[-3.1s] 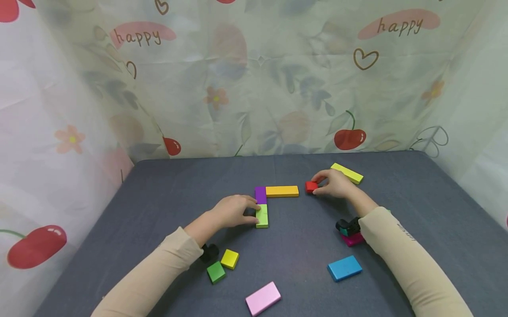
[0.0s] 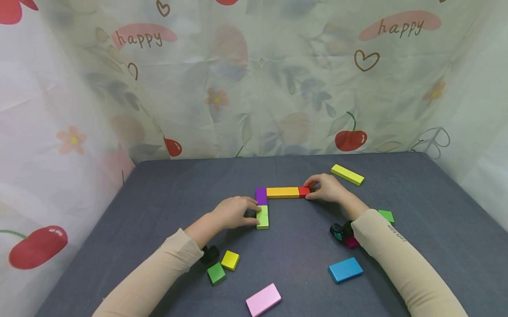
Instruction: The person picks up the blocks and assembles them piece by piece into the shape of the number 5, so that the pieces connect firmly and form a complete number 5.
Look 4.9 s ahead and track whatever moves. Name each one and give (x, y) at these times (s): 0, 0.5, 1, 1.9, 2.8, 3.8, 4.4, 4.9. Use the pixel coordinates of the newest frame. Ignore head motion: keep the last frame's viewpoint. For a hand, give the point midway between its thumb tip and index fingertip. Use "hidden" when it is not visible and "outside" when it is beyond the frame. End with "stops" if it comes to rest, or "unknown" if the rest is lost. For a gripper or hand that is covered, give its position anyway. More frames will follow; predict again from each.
right hand: (304, 191) (303, 191) (303, 191) (308, 189) (342, 176) (351, 179) (352, 179) (348, 175)

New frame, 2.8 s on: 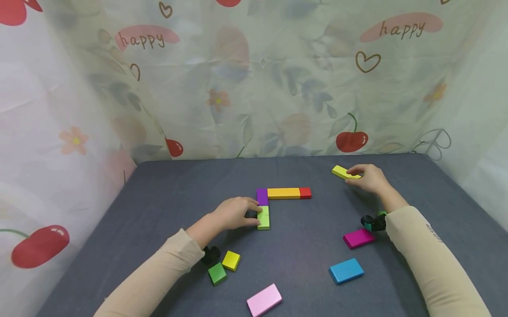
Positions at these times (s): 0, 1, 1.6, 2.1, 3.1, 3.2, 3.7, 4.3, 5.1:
long yellow block: (347, 173) (348, 175) (348, 175) (342, 173) (325, 176) (323, 176) (315, 180) (307, 186) (297, 199)
right hand: (343, 176) (352, 180) (353, 180) (349, 176) (332, 179) (331, 179) (324, 182) (317, 189) (308, 199)

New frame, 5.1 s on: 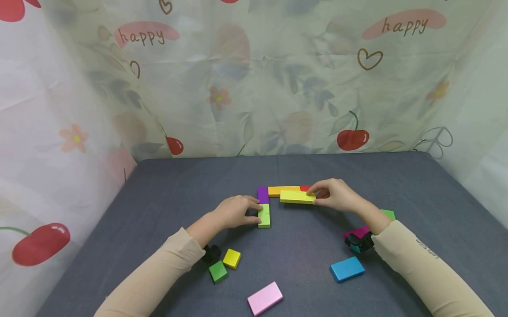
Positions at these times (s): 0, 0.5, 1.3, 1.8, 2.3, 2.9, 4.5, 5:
long yellow block: (298, 197) (293, 204) (290, 211) (290, 213) (290, 215) stops
right hand: (309, 198) (305, 204) (302, 209) (302, 211) (301, 212) stops

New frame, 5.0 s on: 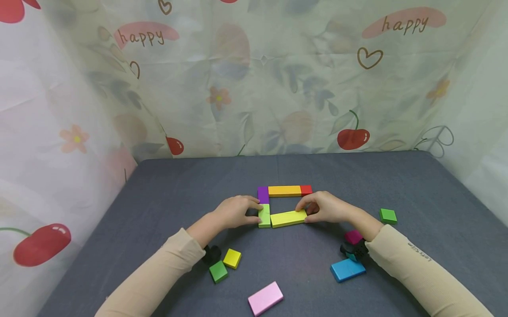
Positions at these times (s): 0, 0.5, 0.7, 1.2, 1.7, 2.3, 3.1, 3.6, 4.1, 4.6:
small green block: (388, 216) (388, 216) (388, 216) (388, 216) (388, 216) (388, 216) (387, 216) (387, 215) (379, 210) (369, 208)
right hand: (299, 215) (300, 214) (301, 213) (311, 206) (341, 203) (372, 206) (381, 213) (381, 212) (374, 208) (364, 207)

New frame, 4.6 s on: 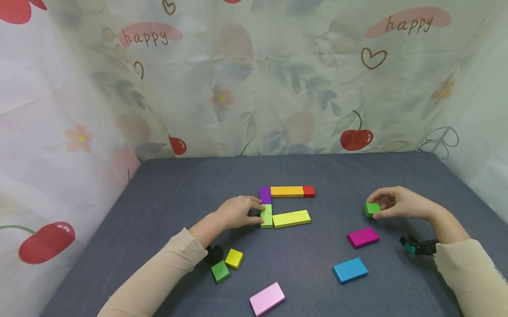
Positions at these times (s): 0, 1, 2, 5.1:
small green block: (372, 210) (343, 212) (328, 214) (316, 216)
right hand: (367, 208) (338, 212) (323, 213) (312, 215)

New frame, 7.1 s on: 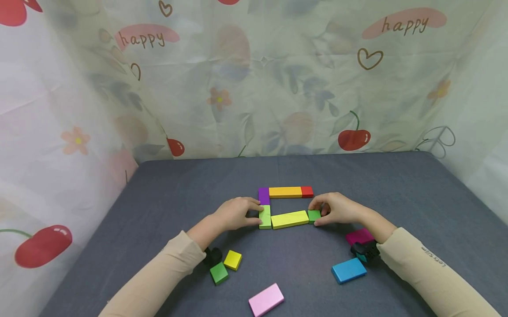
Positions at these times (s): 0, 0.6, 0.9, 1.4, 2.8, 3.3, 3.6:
right hand: (310, 216) (311, 216) (313, 215) (325, 214) (358, 225) (359, 227) (360, 230)

